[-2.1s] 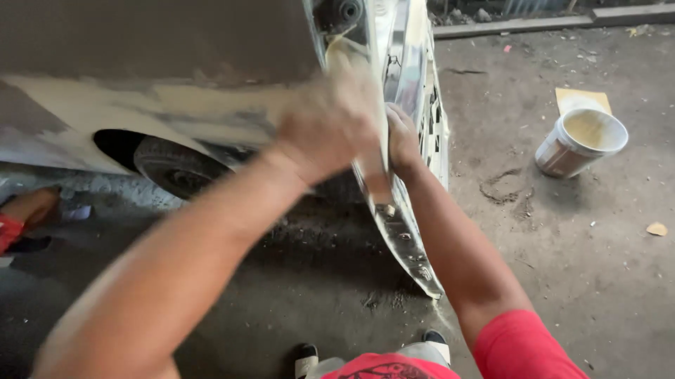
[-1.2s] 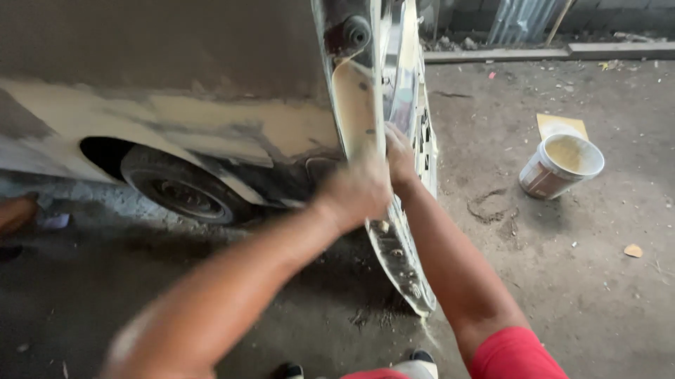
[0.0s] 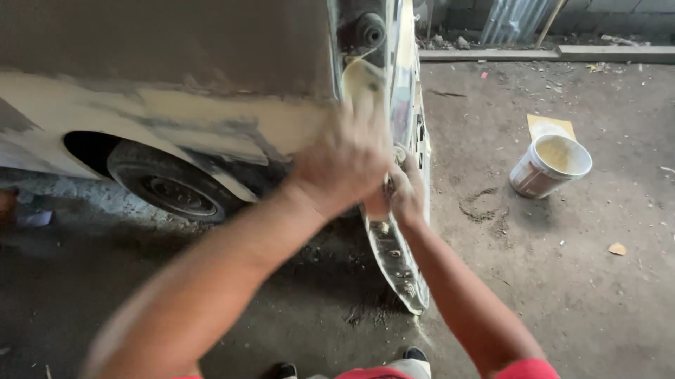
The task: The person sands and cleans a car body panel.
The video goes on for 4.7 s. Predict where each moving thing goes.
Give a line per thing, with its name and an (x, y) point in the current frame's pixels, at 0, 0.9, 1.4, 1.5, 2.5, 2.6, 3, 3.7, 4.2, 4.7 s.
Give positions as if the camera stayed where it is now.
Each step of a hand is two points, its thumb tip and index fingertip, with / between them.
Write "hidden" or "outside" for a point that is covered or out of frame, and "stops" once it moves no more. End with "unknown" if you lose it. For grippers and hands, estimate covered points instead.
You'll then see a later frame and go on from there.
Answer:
reddish sandpaper piece: hidden (387, 287) (382, 285) (385, 282) (385, 257) (386, 254) (395, 229) (376, 183) (376, 208) (378, 206)
crumpled beige rag: (399, 158) (371, 178) (378, 205) (373, 176) (369, 248) (367, 246) (376, 257) (365, 220) stops
left hand: (369, 119)/(359, 115) (383, 293)/(371, 292) (380, 290)/(366, 292) (383, 288)/(369, 290) (378, 261)/(385, 264) (377, 257)/(381, 261) (378, 269)/(375, 272) (360, 217)/(349, 200) (354, 225)/(352, 206) (357, 226)/(353, 205)
right hand: (392, 165)/(391, 147) (377, 188)/(360, 178) (382, 204)/(373, 197) (367, 181)/(373, 167) (391, 271)/(380, 248) (386, 267)/(378, 245) (392, 227)/(391, 223) (373, 180)/(389, 172) (372, 203)/(402, 176) (369, 204)/(409, 169)

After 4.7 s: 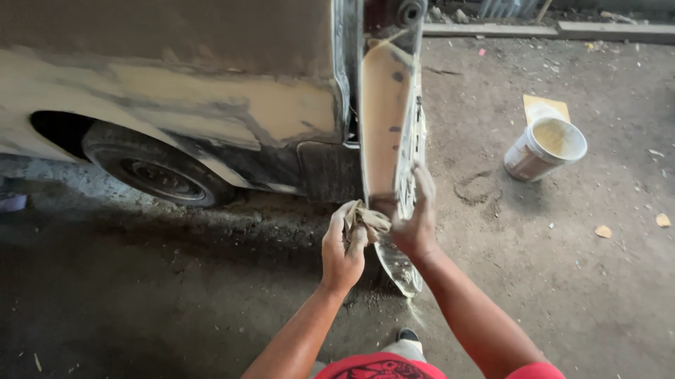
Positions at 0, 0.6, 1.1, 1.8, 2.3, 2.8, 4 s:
reddish sandpaper piece: (383, 205) (377, 168) (381, 166) (379, 202) (378, 185) (375, 173) (381, 208)
left hand: (359, 225)/(354, 203) (358, 229)/(359, 209) (364, 229)/(365, 212) (361, 230)/(363, 213) stops
right hand: (372, 202)/(418, 168) (380, 162)/(426, 126) (371, 159)/(423, 126) (371, 197)/(414, 160) (383, 172)/(417, 143) (378, 165)/(419, 124) (376, 201)/(407, 166)

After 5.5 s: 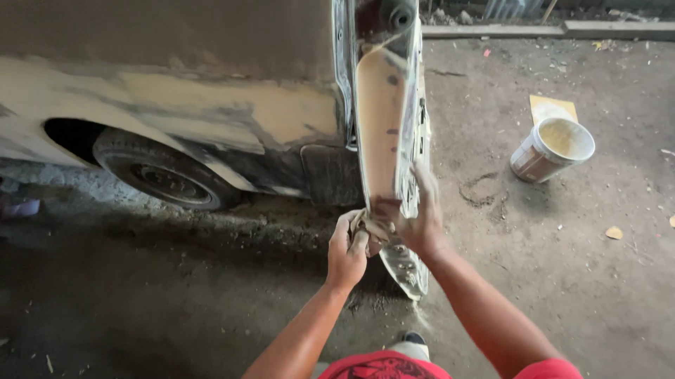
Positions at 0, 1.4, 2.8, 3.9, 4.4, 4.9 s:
reddish sandpaper piece: (386, 207) (384, 198) (387, 207) (387, 202) (384, 209) (382, 180)
right hand: (379, 204)/(416, 164) (381, 193)/(406, 161) (397, 207)/(400, 199) (396, 200)/(397, 197) (391, 211)/(393, 206) (388, 178)/(390, 173)

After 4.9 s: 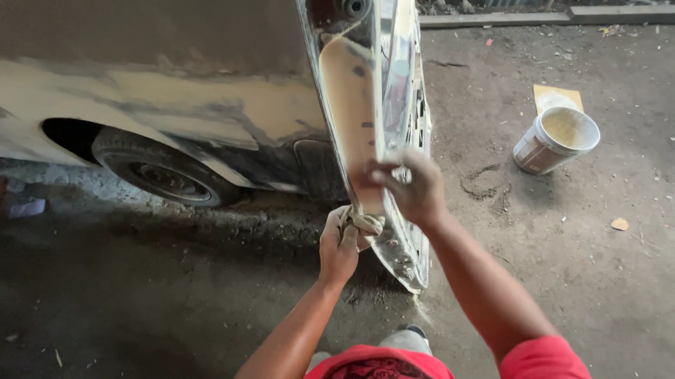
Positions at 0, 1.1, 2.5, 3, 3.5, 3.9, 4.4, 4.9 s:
reddish sandpaper piece: (366, 175) (374, 209) (363, 182) (363, 163) (364, 158) (367, 157) (370, 149) (367, 164)
right hand: (372, 172)/(373, 168) (382, 209)/(385, 204) (378, 176)/(373, 170) (371, 165)/(372, 160) (371, 159)/(375, 154) (381, 153)/(382, 152) (370, 157)/(378, 150) (373, 151)/(385, 151)

